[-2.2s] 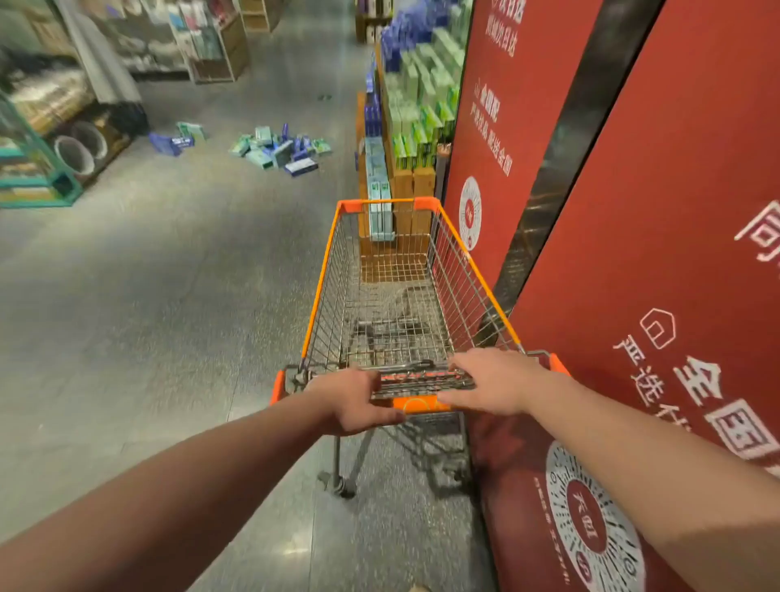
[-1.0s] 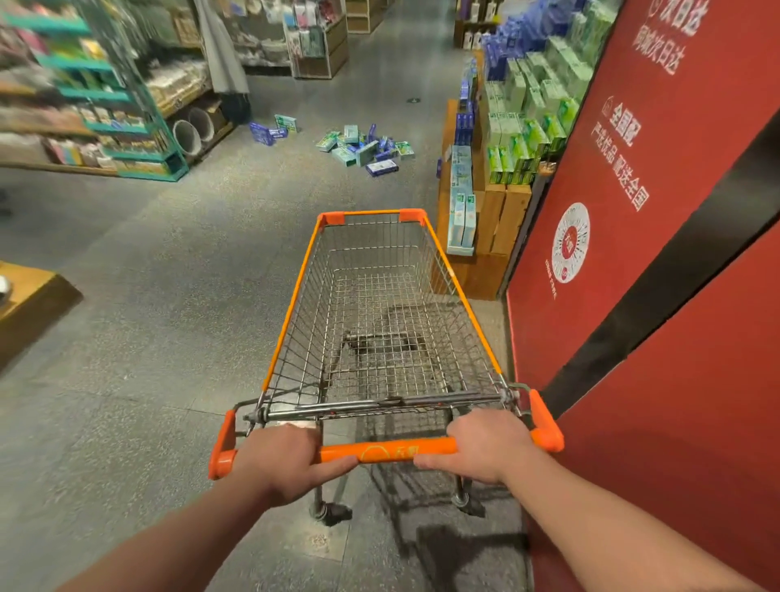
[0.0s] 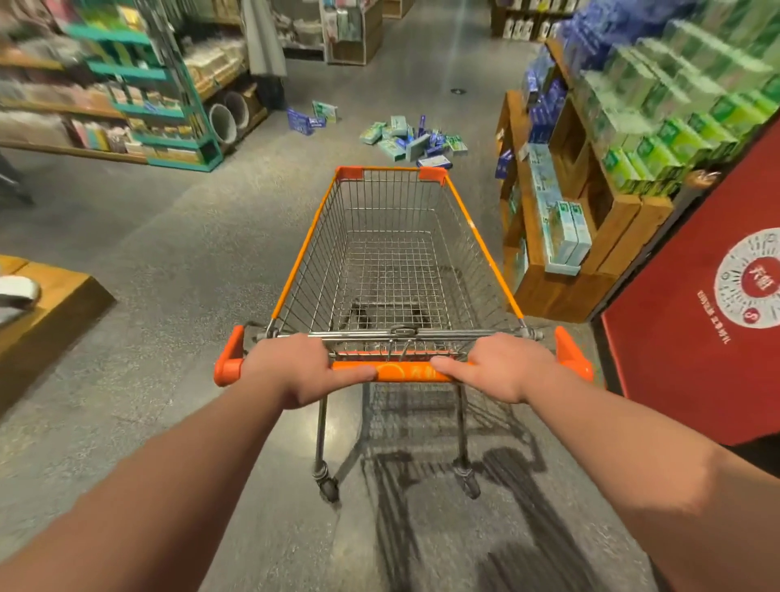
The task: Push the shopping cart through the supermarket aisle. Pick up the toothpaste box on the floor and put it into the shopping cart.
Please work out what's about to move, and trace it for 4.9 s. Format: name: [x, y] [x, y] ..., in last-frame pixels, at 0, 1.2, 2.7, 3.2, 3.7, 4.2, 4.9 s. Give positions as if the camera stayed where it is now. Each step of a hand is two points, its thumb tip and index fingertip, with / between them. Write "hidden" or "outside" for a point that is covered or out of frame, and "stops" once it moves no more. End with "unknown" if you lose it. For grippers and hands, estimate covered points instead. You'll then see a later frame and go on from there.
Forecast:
orange-trimmed wire shopping cart: [392, 278] [260, 72] [269, 7] [272, 5] [307, 113] stops
left hand: [377, 377]/[306, 387] [244, 110]/[220, 126] [257, 27]/[241, 38] [258, 20]/[247, 41] [292, 4]/[291, 11] [371, 8]/[369, 9] [417, 36]/[411, 45]
right hand: [433, 365]/[493, 385] [267, 105]/[298, 123] [270, 23]/[290, 40] [271, 20]/[288, 37] [302, 5]/[312, 10] [386, 8]/[393, 11] [429, 36]/[434, 37]

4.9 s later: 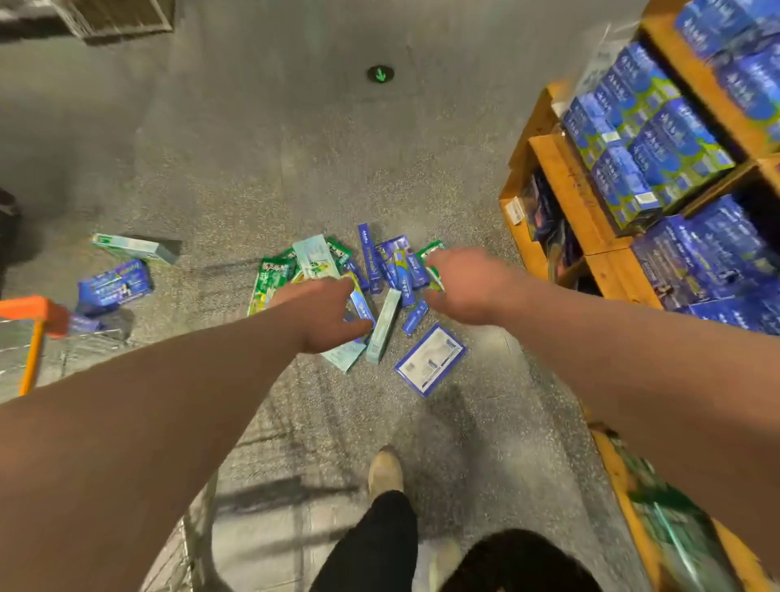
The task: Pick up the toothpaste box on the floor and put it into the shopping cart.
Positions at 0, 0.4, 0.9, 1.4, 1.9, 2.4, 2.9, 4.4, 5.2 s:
wide blue toothpaste box with white back: [430, 359] [430, 359] [430, 359] [428, 367] [428, 367] [402, 356] [396, 363] [376, 319] [131, 143]
pale green Darlie toothpaste box: [383, 326] [383, 326] [383, 326] [384, 326] [382, 331] [380, 341] [385, 342] [370, 299] [63, 55]
left hand: [379, 323]/[346, 295] [398, 291]/[374, 283] [400, 328]/[385, 313] [393, 323]/[383, 296] [388, 328]/[392, 302] [398, 332]/[388, 324] [393, 363]/[383, 336] [369, 324]/[362, 298] [113, 189]/[21, 72]
right hand: [425, 291]/[433, 264] [437, 261]/[438, 251] [420, 327]/[417, 317] [427, 359]/[415, 345] [434, 361]/[416, 343] [409, 350]/[402, 337] [403, 362]/[385, 330] [384, 319]/[375, 294] [182, 136]/[89, 23]

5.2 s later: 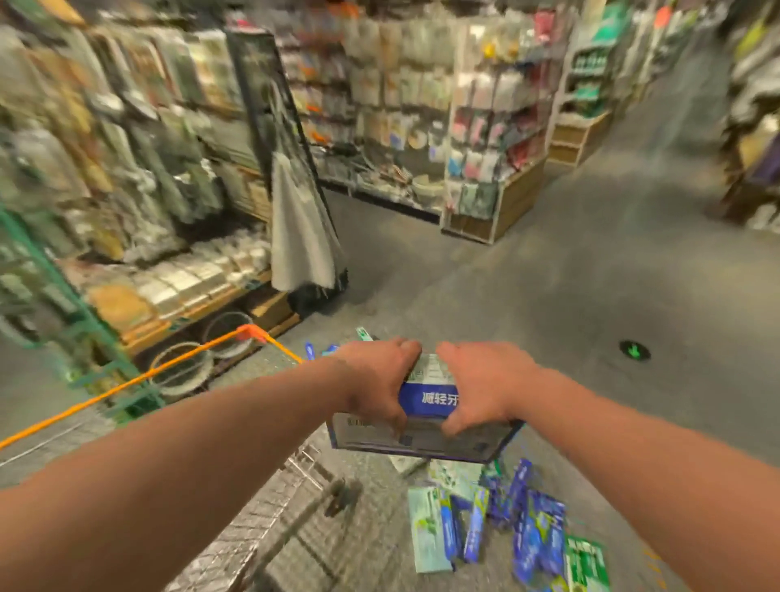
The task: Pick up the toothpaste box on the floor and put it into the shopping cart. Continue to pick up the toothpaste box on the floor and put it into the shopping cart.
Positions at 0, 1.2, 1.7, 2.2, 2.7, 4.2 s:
wide blue toothpaste box with white back: [424, 417] [134, 490] [163, 540] [149, 571] [143, 581] outside
pale green Darlie toothpaste box: [428, 369] [143, 469] [174, 516] [165, 538] [163, 544] outside
left hand: [405, 427]/[412, 367] [98, 489]/[130, 446] [142, 517]/[172, 494] [114, 555]/[164, 511] [137, 540]/[165, 514] [197, 515]/[229, 452]
right hand: [443, 431]/[444, 369] [111, 500]/[147, 450] [170, 516]/[179, 506] [110, 570]/[167, 533] [110, 562]/[169, 529] [263, 548]/[330, 496]

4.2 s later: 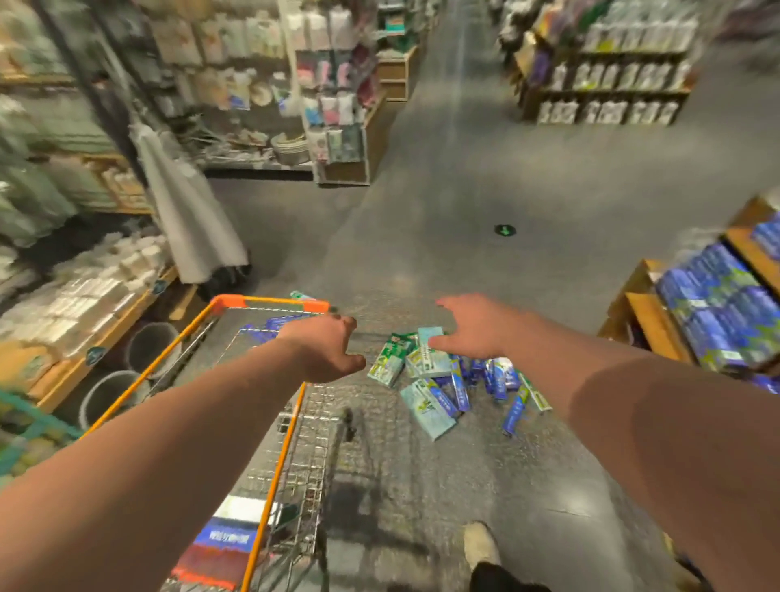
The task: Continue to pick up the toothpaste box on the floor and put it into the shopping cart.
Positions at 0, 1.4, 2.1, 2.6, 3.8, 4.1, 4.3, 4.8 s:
wide blue 2+1 toothpaste box: hidden [474, 341] [474, 341] [468, 339] [452, 330] [446, 331] [447, 328] [449, 289]
pale green Darlie toothpaste box: [433, 350] [433, 350] [433, 350] [436, 351] [436, 331] [431, 332] [432, 327] [445, 279]
left hand: [366, 356]/[351, 323] [435, 292]/[431, 290] [445, 346]/[421, 341] [437, 355]/[420, 351] [453, 334]/[449, 338] [446, 335]/[434, 340] [445, 332]/[435, 335] [452, 287]/[446, 281]
right hand: [429, 342]/[443, 307] [471, 289]/[478, 290] [471, 349]/[481, 349] [464, 347]/[471, 345] [442, 341]/[451, 340] [446, 340]/[449, 337] [451, 335]/[444, 315] [460, 289]/[441, 270]

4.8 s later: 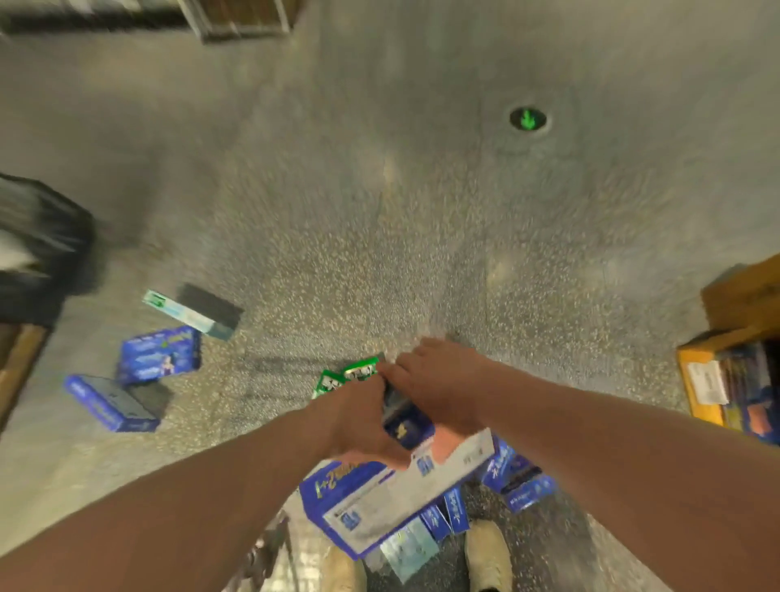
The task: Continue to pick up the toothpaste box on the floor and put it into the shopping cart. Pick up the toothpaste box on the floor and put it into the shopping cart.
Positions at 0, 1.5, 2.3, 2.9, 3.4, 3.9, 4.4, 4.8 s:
wide blue 2+1 toothpaste box: [396, 482] hidden outside outside outside outside outside outside
pale green Darlie toothpaste box: [388, 403] hidden outside outside outside outside outside outside

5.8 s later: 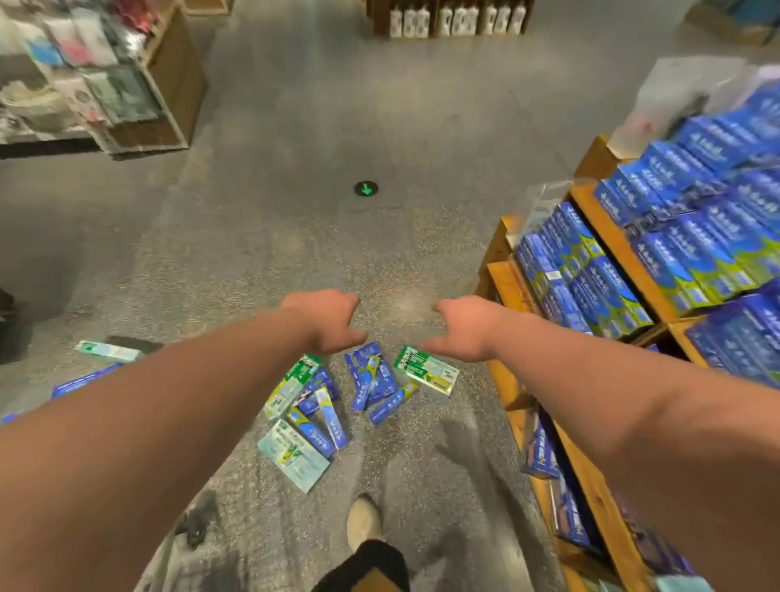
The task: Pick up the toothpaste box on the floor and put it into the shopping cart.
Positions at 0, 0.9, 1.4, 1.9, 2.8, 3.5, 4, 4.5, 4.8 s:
slim blue and yellow toothpaste box: [366, 382] [366, 382] [368, 383] [371, 380] [374, 372] [372, 373] [366, 374] [370, 340] [357, 293]
slim blue and yellow toothpaste box: [392, 403] [392, 403] [392, 403] [391, 405] [383, 383] [380, 377] [375, 381] [375, 350] [362, 307]
left hand: [367, 331]/[350, 304] [393, 344]/[382, 339] [382, 372]/[365, 360] [379, 372]/[372, 363] [393, 389]/[370, 361] [385, 383]/[367, 363] [380, 386]/[360, 372] [367, 360]/[360, 340] [350, 317]/[345, 292]
right hand: [418, 342]/[440, 311] [415, 336]/[421, 328] [399, 359]/[403, 349] [415, 394]/[402, 385] [397, 369]/[388, 365] [385, 370]/[371, 356] [384, 372]/[367, 364] [379, 350]/[371, 331] [367, 304]/[362, 283]

